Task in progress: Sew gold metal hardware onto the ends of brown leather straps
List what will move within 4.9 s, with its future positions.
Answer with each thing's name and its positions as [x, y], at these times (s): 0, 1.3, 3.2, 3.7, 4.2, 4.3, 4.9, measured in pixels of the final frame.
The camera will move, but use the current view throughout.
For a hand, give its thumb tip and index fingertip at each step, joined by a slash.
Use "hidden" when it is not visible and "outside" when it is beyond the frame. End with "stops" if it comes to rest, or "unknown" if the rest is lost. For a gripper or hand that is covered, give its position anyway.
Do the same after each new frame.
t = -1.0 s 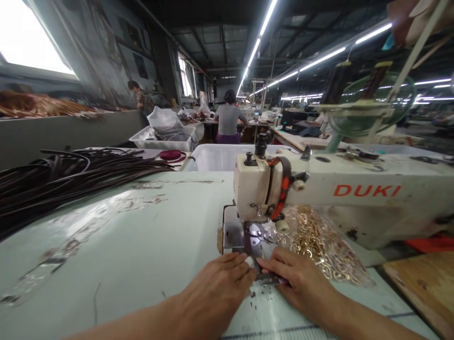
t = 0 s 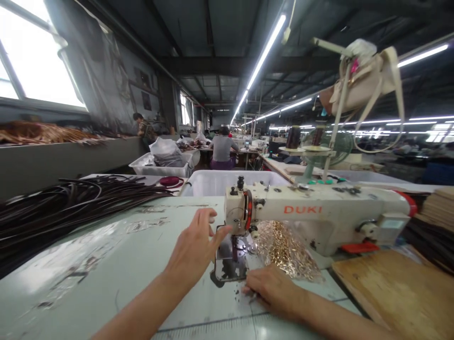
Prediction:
metal thread snips: [250, 294] [240, 304] hidden hidden [303, 331] [292, 285] [283, 303]
left hand: [225, 225]/[217, 219] [240, 226]/[248, 228] [242, 230]/[241, 234] [248, 234]/[242, 224] [234, 248]/[230, 254] [235, 247]/[232, 253] [254, 312]/[265, 299]
right hand: [250, 293]/[254, 295] [248, 320]/[229, 289] unknown

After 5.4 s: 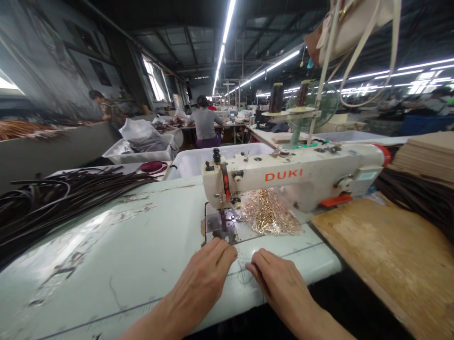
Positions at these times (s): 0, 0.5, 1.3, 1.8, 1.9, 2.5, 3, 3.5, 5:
metal thread snips: [264, 285] [266, 310] hidden hidden hidden hidden hidden hidden hidden
left hand: [232, 260]/[237, 263] [217, 231]/[217, 237] [217, 218]/[218, 216] [217, 218]/[217, 216] [217, 218]/[217, 216] [217, 219]/[216, 219] [219, 219]/[219, 217] [218, 218]/[218, 217] [230, 232]/[230, 222]
right hand: [250, 269]/[255, 276] [268, 306]/[249, 289] [246, 260]/[235, 261] [242, 212]/[242, 212] [242, 212]/[242, 212] [243, 212]/[243, 212] [235, 213]/[237, 214] [236, 213]/[235, 211] [234, 226]/[234, 224]

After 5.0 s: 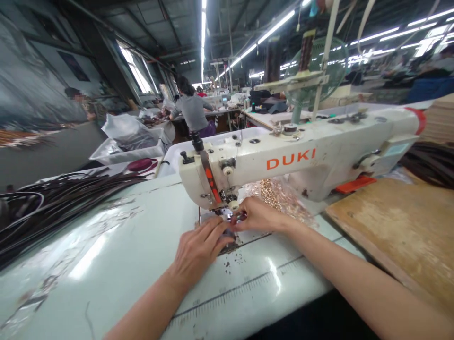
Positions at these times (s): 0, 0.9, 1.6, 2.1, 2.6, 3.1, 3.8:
left hand: [228, 235]/[228, 222] [212, 216]/[223, 219] [212, 217]/[220, 219] [213, 217]/[219, 220] [215, 216]/[219, 219] [217, 221]/[213, 222] [217, 219]/[217, 216]

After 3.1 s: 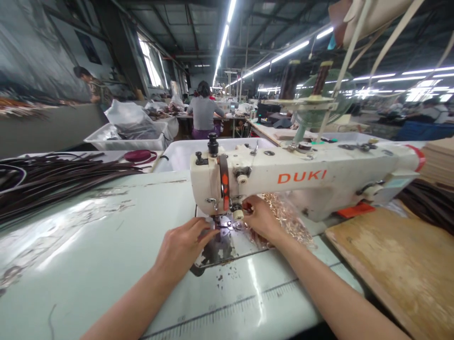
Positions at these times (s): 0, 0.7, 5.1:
left hand: [216, 230]/[211, 229] [215, 227]/[214, 224] [202, 240]/[202, 260]
right hand: [241, 213]/[243, 212] [243, 229]/[243, 226] unknown

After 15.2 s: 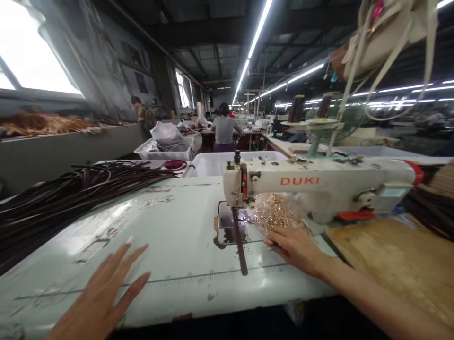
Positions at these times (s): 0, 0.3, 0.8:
metal thread snips: [272, 247] [267, 243] [256, 254]
left hand: [145, 276]/[148, 248] [209, 276]/[219, 262] [238, 243]/[242, 242]
right hand: [271, 243]/[273, 246] [265, 243]/[260, 242] [256, 249]/[242, 239]

